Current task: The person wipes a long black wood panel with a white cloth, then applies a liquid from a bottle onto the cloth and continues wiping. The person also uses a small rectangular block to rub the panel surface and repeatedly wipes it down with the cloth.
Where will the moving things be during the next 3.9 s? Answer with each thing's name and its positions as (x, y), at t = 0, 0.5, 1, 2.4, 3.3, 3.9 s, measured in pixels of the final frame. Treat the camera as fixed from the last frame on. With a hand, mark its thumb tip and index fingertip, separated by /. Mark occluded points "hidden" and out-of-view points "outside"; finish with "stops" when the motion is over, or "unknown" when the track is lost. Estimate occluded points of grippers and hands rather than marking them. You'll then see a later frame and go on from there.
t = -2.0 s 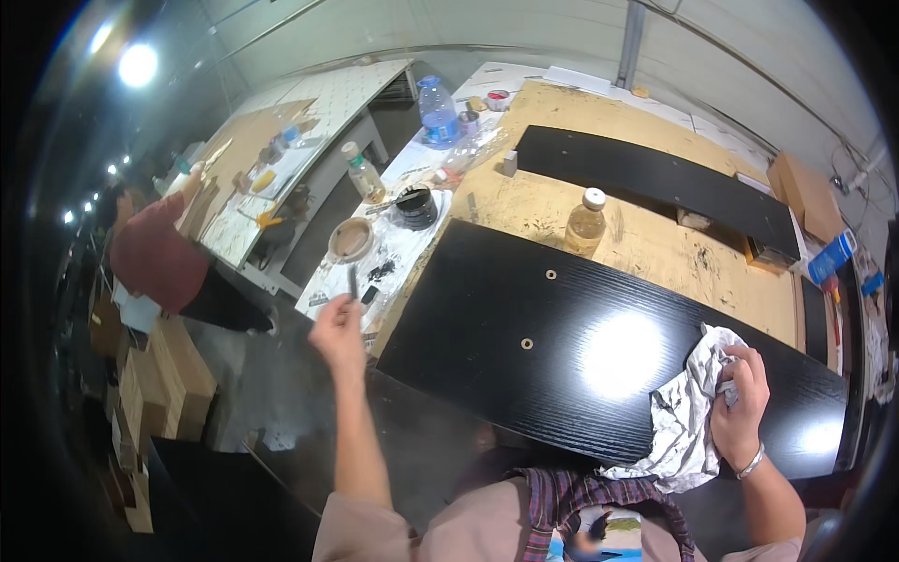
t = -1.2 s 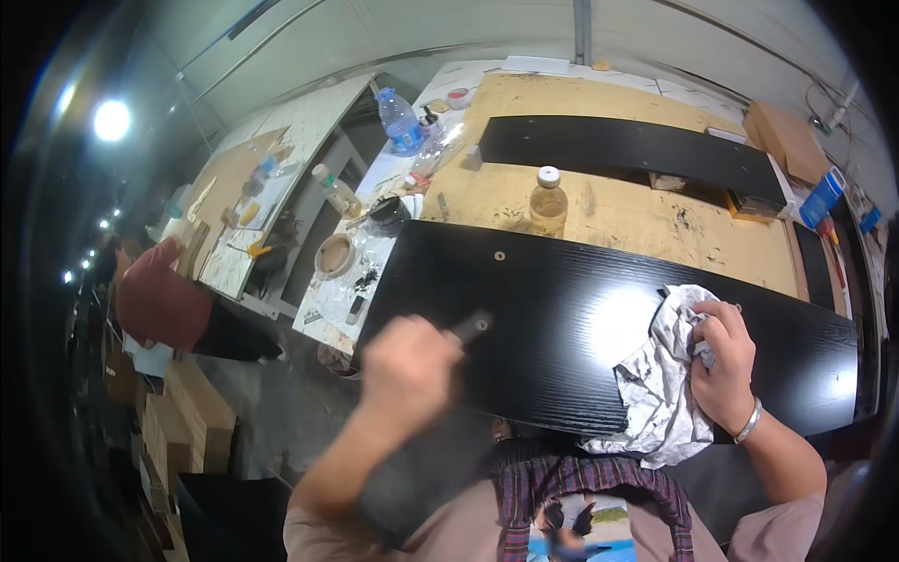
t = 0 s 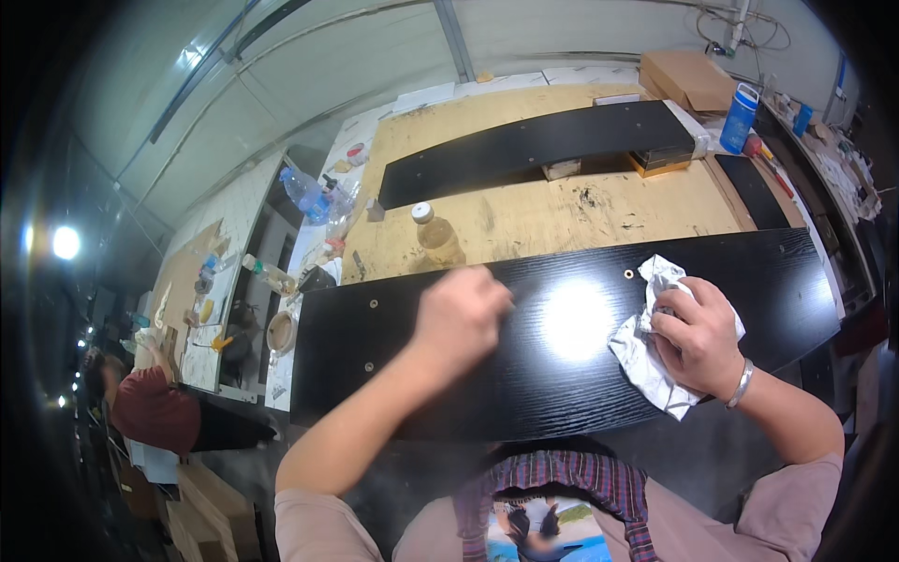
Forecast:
small flat rectangular block: (517, 299) (475, 315) (413, 392) (427, 399) (430, 397) (427, 339)
left hand: (497, 300)/(495, 299) (455, 329)/(453, 333) (396, 408)/(394, 417) (391, 412)/(393, 410) (400, 399)/(407, 397) (399, 353)/(404, 352)
right hand: (658, 334)/(662, 325) (670, 333)/(665, 322) (676, 330)/(669, 320) stops

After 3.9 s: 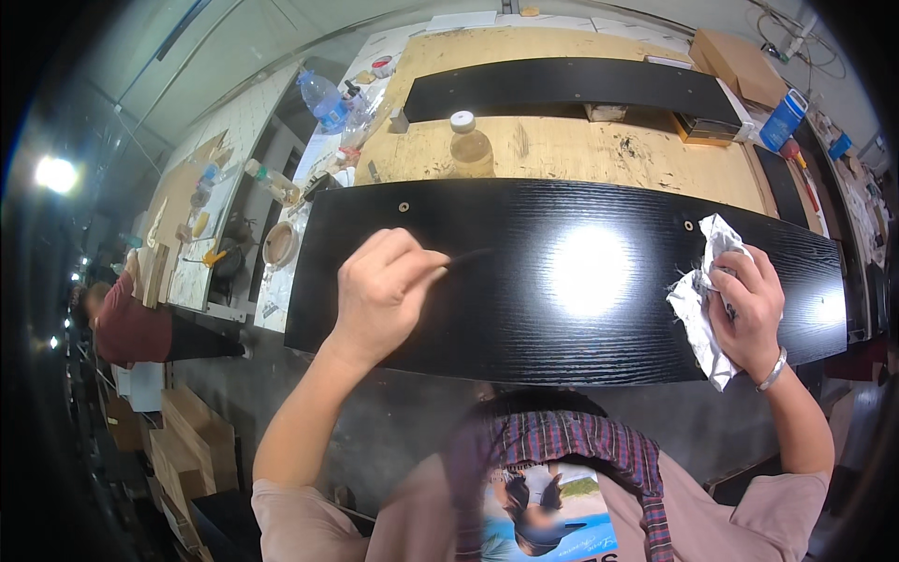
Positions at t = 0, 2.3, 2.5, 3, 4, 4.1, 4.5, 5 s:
white cloth: (707, 302) (654, 297) (443, 316) (794, 358) (835, 344) (835, 342) (835, 348) (815, 391)
small flat rectangular block: (468, 256) (328, 246) (336, 249) (341, 256) (738, 262) (743, 222) (803, 290) (827, 295)
long black wood panel: (583, 281) (583, 281) (583, 281) (583, 281) (706, 282) (720, 284) (762, 284) (775, 294)
left hand: (431, 269)/(438, 267) (322, 251)/(324, 245) (331, 255)/(334, 249) (331, 259)/(332, 264) (716, 260)/(731, 258) (730, 239)/(741, 238) (793, 290)/(799, 291) (815, 304)/(823, 306)
right hand: (720, 293)/(718, 280) (669, 281)/(667, 266) (435, 384)/(411, 341) (796, 358)/(809, 337) (836, 337)/(840, 321) (835, 338)/(840, 320) (837, 344)/(842, 324) (821, 383)/(825, 371)

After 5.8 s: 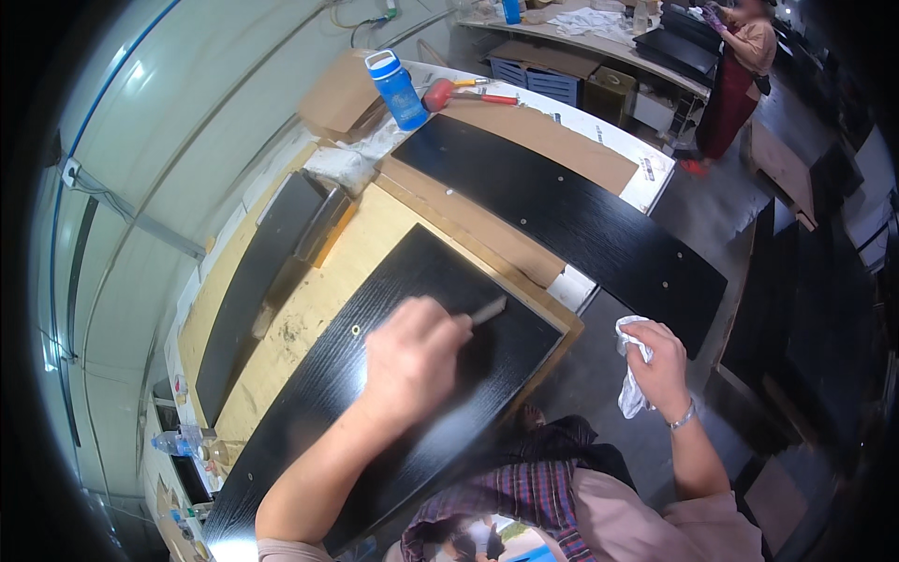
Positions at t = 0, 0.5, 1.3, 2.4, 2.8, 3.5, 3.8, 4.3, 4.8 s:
white cloth: (634, 365) (638, 355) (406, 363) (237, 548) (218, 549) (195, 557) (193, 555) (198, 555) outside
small flat rectangular block: (486, 311) (405, 427) (307, 554) (304, 539) (281, 529) (220, 480) stops
long black wood panel: (386, 400) (386, 400) (306, 483) (251, 537) (237, 545) stops
left hand: (450, 326)/(455, 320) (487, 415)/(495, 405) outside (293, 556)/(292, 552) (255, 548)/(254, 544) outside/(185, 561) outside/(175, 560) (202, 561)/(193, 549) outside
right hand: (631, 346)/(624, 329) (639, 334)/(631, 315) (436, 405)/(386, 395) (221, 537)/(217, 525) (204, 540)/(200, 530) (173, 510)/(176, 504) (199, 538)/(198, 529) (171, 548)/(181, 546) (224, 441)/(217, 417)

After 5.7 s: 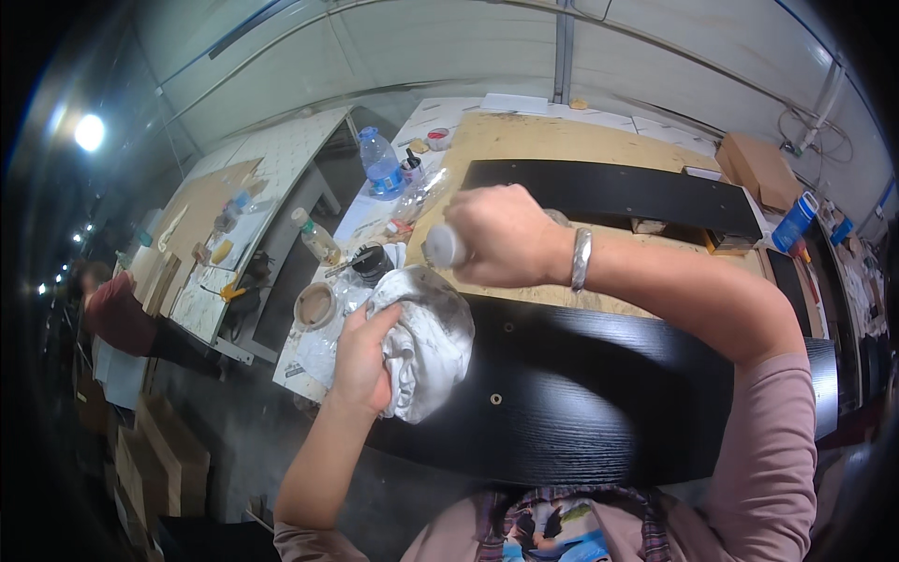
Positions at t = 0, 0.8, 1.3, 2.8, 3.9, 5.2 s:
white cloth: (424, 341) (431, 347) (431, 361) (346, 446) (491, 458) (422, 387)
long black wood panel: (597, 393) (597, 393) (597, 393) (637, 396) (664, 395) (665, 396)
white-capped bottle of yellowish liquid: (503, 236) (510, 232) (521, 269) (532, 270) stops
left hand: (395, 306)/(408, 285) (397, 319)/(408, 288) (491, 412)/(538, 377) (449, 473)/(435, 429) (564, 479)/(565, 435) (565, 322)/(545, 277)
right hand: (462, 258)/(465, 238) (463, 262)/(461, 247) (505, 267)/(514, 259) (619, 311)/(639, 328) (617, 314)/(634, 330) (621, 308)/(638, 329)

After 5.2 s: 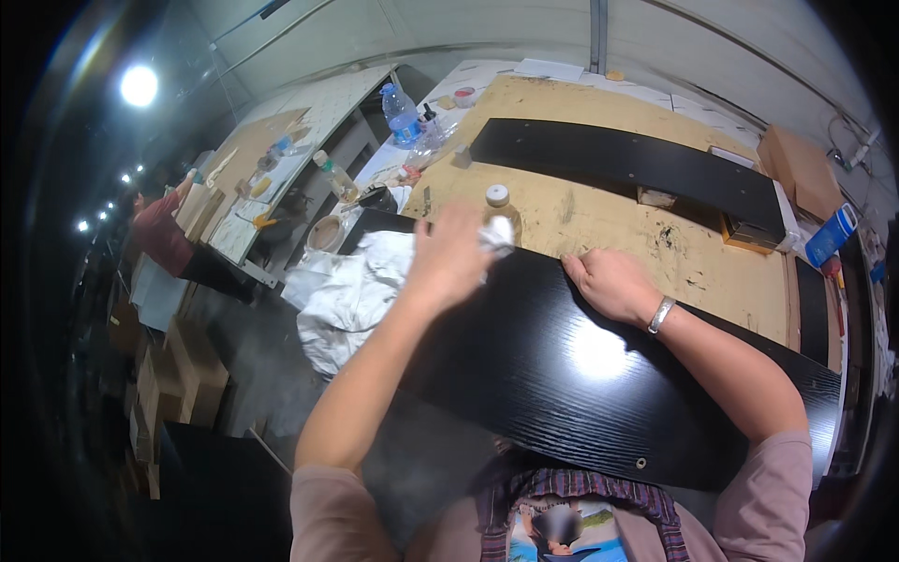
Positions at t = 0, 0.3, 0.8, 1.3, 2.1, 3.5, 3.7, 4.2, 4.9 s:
white cloth: (358, 292) (350, 281) (311, 319) (315, 283) (516, 330) (783, 413) (789, 396) (803, 374) (805, 397)
long black wood panel: (597, 362) (603, 362) (573, 354) (573, 348) (664, 387) (718, 389) (724, 385) (733, 394) (729, 401)
left hand: (504, 261)/(492, 215) (500, 239)/(479, 194) (333, 238)/(323, 230) (356, 334)/(361, 307) (584, 368)/(624, 314) (786, 462)/(815, 434) (803, 427)/(825, 408) (803, 432)/(825, 417) (793, 462)/(815, 454)
right hand: (565, 256)/(592, 287) (565, 255)/(591, 286) (566, 256)/(592, 287) (573, 256)/(599, 288) (824, 397)/(832, 389) (809, 467)/(813, 447) (810, 466)/(812, 448) (810, 467)/(815, 448) (813, 476)/(814, 449)

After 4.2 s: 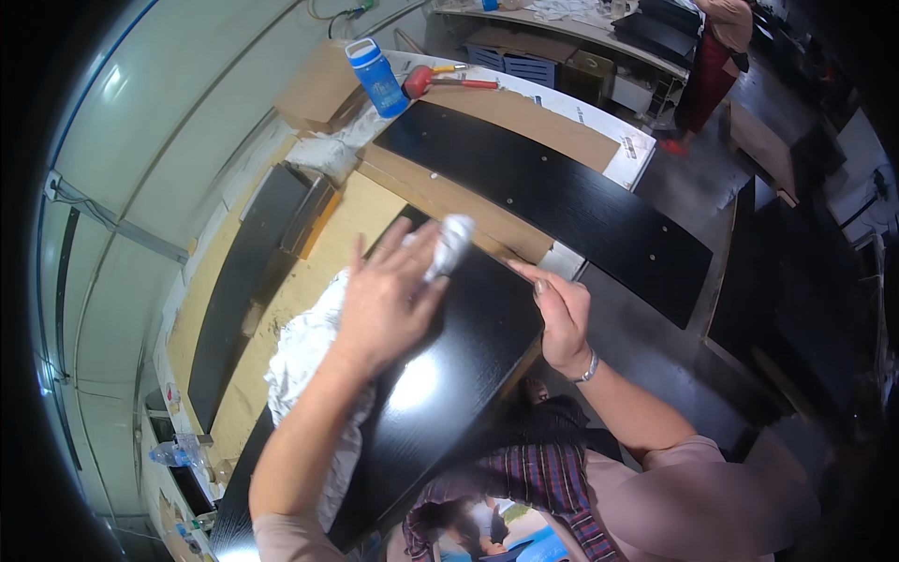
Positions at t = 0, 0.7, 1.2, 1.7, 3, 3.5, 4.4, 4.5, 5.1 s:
white cloth: (320, 351) (349, 353) (364, 332) (328, 332) (348, 355) outside outside (318, 538) (284, 558)
long black wood panel: (386, 372) (388, 383) (390, 385) (374, 408) (347, 457) (318, 485) (343, 453) stops
left hand: (455, 307)/(460, 249) (488, 339)/(506, 286) (497, 304)/(504, 236) (439, 296)/(455, 247) (497, 410)/(510, 376) outside (357, 537)/(344, 513) (315, 544)/(306, 526) (232, 480)/(235, 476)
right hand: (538, 282)/(515, 263) (556, 282)/(518, 263) (550, 285)/(526, 262) (557, 279)/(525, 263) (529, 270)/(502, 257) (537, 201)/(508, 183) (285, 373)/(317, 355) stops

